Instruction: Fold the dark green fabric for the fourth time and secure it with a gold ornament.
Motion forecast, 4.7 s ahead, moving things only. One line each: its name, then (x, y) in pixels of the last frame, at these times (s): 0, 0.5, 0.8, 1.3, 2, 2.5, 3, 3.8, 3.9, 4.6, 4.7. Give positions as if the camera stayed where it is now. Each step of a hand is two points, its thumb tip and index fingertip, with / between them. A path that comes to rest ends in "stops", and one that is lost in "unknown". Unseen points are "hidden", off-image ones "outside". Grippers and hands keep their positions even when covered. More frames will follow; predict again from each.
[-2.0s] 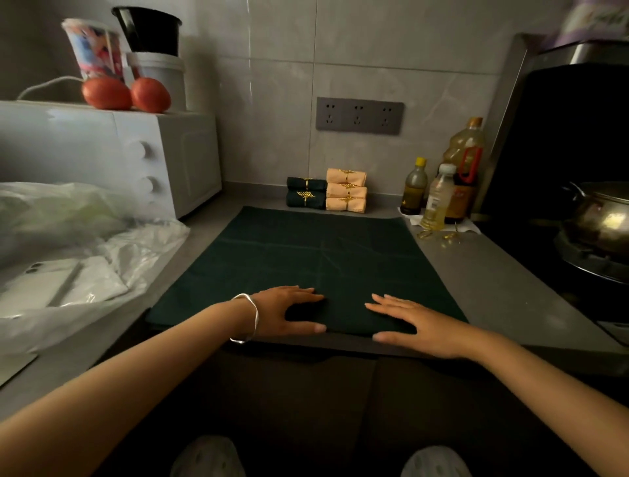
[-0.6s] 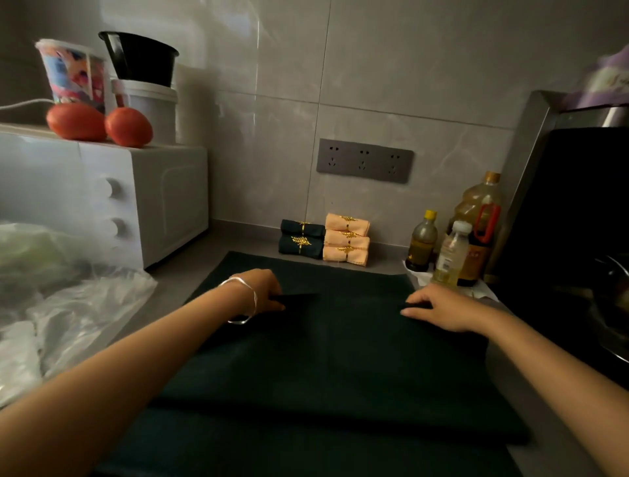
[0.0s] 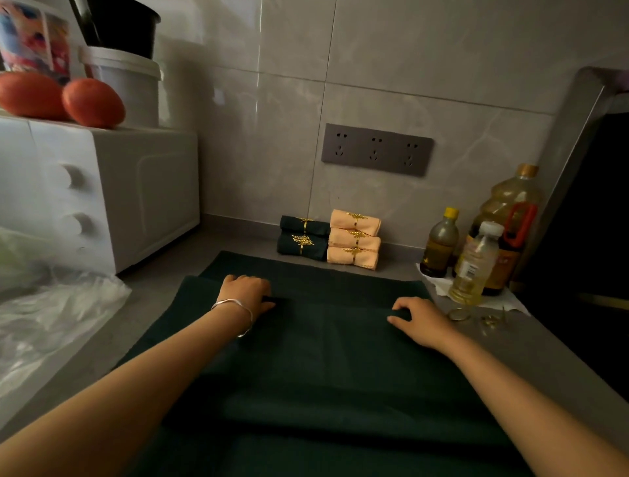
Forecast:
dark green cloth napkin: (324, 354) (328, 348) (319, 337) (318, 349) (321, 349) (320, 349) (335, 385) (322, 358) (330, 362) (333, 365) (343, 366)
left hand: (273, 298)/(268, 290) (307, 323)/(300, 292) (313, 381)/(303, 342) (287, 381)/(274, 338) (234, 372)/(211, 333) (277, 410)/(298, 362) (269, 391)/(263, 387) (288, 332)/(299, 309) (314, 341)/(322, 316) (331, 354)/(330, 324) (333, 355)/(330, 324)
right hand: (387, 316)/(389, 313) (368, 318)/(370, 294) (315, 363)/(312, 334) (367, 380)/(369, 349) (438, 395)/(438, 364) (414, 430)/(383, 385) (433, 435)/(425, 449) (393, 357)/(396, 347) (393, 358)/(395, 347) (346, 352)/(354, 326) (365, 356)/(376, 330)

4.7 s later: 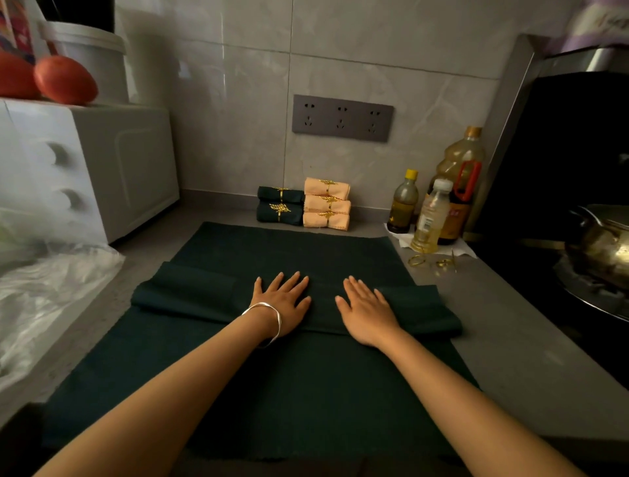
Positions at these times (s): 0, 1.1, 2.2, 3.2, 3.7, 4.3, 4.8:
dark green cloth napkin: (319, 305) (313, 307) (287, 301) (332, 330) (334, 349) (345, 247) (343, 269)
left hand: (310, 296)/(307, 273) (312, 297)/(307, 273) (258, 276)/(254, 269) (301, 331)/(292, 333) (359, 318)/(372, 301) (303, 256)/(308, 279) (317, 277)/(313, 289)
right hand: (336, 295)/(346, 275) (319, 291)/(329, 274) (272, 310)/(272, 293) (375, 336)/(357, 315) (369, 389)/(345, 367) (378, 237)/(368, 236) (356, 258)/(362, 259)

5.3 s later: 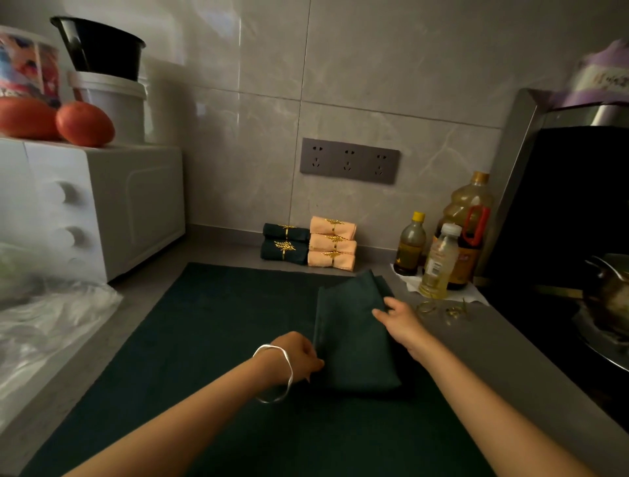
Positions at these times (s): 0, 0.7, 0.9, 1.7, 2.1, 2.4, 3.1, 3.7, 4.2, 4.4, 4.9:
dark green cloth napkin: (354, 334) (355, 343) (360, 351) (358, 352) (369, 368) (366, 388) (357, 344) (352, 342) (356, 349) (353, 374) (353, 377)
left hand: (322, 357)/(314, 369) (324, 353)/(319, 366) (326, 361)/(321, 374) (347, 403)/(353, 353) (340, 394)/(362, 361) (329, 431)/(354, 374) (324, 345)/(321, 359) (329, 342)/(313, 322) (329, 376)/(347, 331) (338, 411)/(353, 358) (348, 371)/(345, 338)
right hand: (372, 311)/(377, 300) (375, 357)/(387, 354) (386, 358)/(399, 359) (368, 410)/(365, 363) (394, 416)/(375, 355) (392, 434)/(366, 380) (384, 348)/(393, 370) (379, 342)/(392, 332) (374, 338)/(372, 317) (361, 352)/(358, 321) (355, 366)/(359, 337)

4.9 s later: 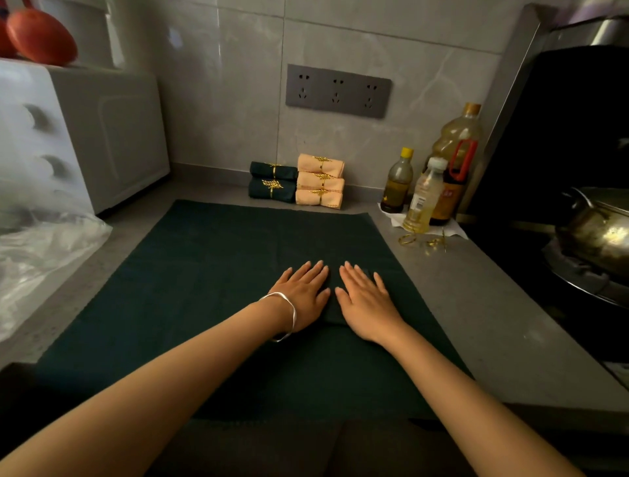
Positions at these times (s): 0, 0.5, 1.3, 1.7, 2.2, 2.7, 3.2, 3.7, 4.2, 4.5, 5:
dark green cloth napkin: (334, 295) (335, 299) (343, 301) (344, 301) (346, 289) (341, 290) (344, 294) (341, 295) (343, 284) (346, 278) (358, 282)
left hand: (330, 288)/(328, 263) (330, 290)/(331, 267) (311, 311)/(329, 285) (309, 306)/(301, 307) (321, 286)/(319, 260) (329, 281)/(332, 276) (333, 314)/(344, 281) (319, 302)/(324, 285) (317, 273)/(308, 265) (314, 273)/(342, 259) (349, 286)/(346, 269)
right hand: (336, 285)/(342, 262) (341, 286)/(353, 262) (381, 323)/(361, 294) (374, 310)/(377, 302) (364, 293)/(376, 293) (347, 300)/(345, 268) (350, 305)/(343, 271) (367, 311)/(360, 299) (366, 280)/(372, 276) (363, 273)/(365, 273) (362, 290)/(361, 270)

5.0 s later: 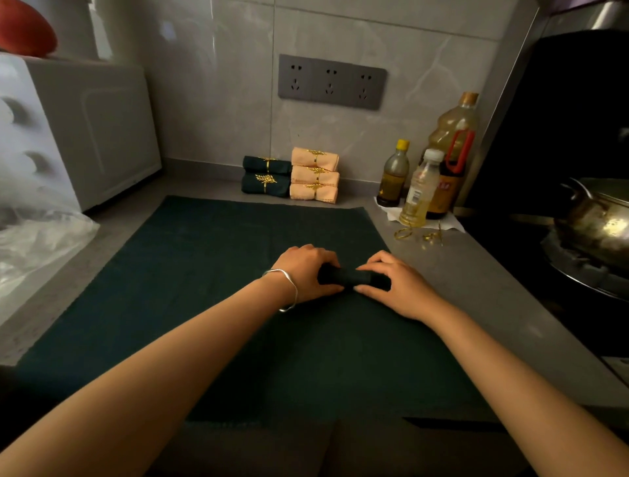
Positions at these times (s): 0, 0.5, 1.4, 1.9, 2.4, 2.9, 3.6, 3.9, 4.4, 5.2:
dark green cloth napkin: (352, 278) (345, 253) (341, 229) (336, 240) (334, 238) (330, 240) (331, 234) (332, 232) (334, 251) (322, 210)
gold leaf napkin ring: (403, 234) (403, 234) (360, 221) (344, 232) (339, 232) (332, 233) (327, 230) (325, 227) (334, 247) (326, 206)
left hand: (342, 282)/(339, 265) (356, 255)/(352, 236) (337, 236)/(331, 222) (326, 249)/(326, 235) (336, 249)/(336, 251) (330, 248)/(330, 234) (331, 245)/(329, 221) (329, 244)/(327, 217) (320, 261)/(323, 239) (260, 220)/(256, 208)
right hand: (356, 286)/(354, 265) (394, 236)/(400, 226) (347, 241)/(352, 212) (341, 254)/(339, 223) (340, 251)/(337, 226) (344, 241)/(339, 223) (351, 242)/(350, 223) (357, 241)/(356, 223) (333, 265)/(332, 236) (320, 222)/(322, 200)

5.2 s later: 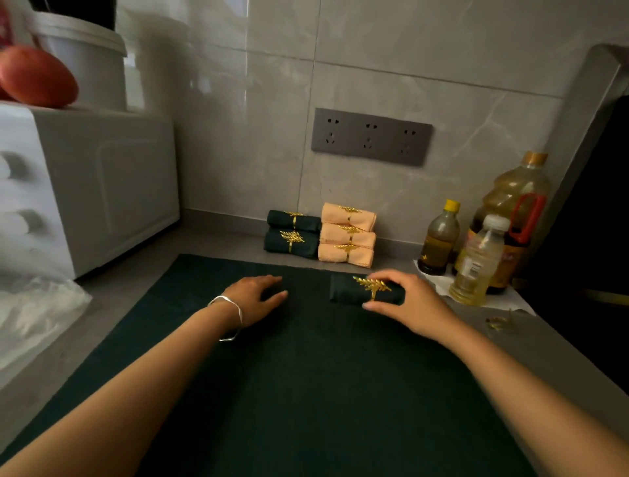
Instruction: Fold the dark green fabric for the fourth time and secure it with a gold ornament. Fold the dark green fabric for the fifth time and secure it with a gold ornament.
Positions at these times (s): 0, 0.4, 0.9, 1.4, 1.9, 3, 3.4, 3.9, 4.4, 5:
dark green cloth napkin: (366, 290) (293, 216) (291, 225) stops
dark green cloth napkin: (280, 349) (280, 349) (280, 349) (280, 349) (280, 349) (346, 407) (336, 356) (331, 362) (327, 353) (331, 347)
gold leaf napkin ring: (372, 287) (299, 213) (292, 222) stops
left hand: (286, 294)/(280, 276) (285, 295)/(282, 272) (284, 295)/(281, 272) (314, 399)/(317, 348) outside (231, 402)/(208, 416) (265, 296)/(258, 296) (269, 289)/(266, 281) (317, 369)/(313, 332) (292, 377)/(271, 329)
right hand: (362, 306)/(364, 276) (292, 221)/(302, 207) (295, 234)/(303, 211) (370, 386)/(359, 352) outside (542, 424)/(524, 439) (415, 323)/(418, 325) (405, 314)/(406, 310) (339, 349)/(337, 322) (372, 381)/(375, 348)

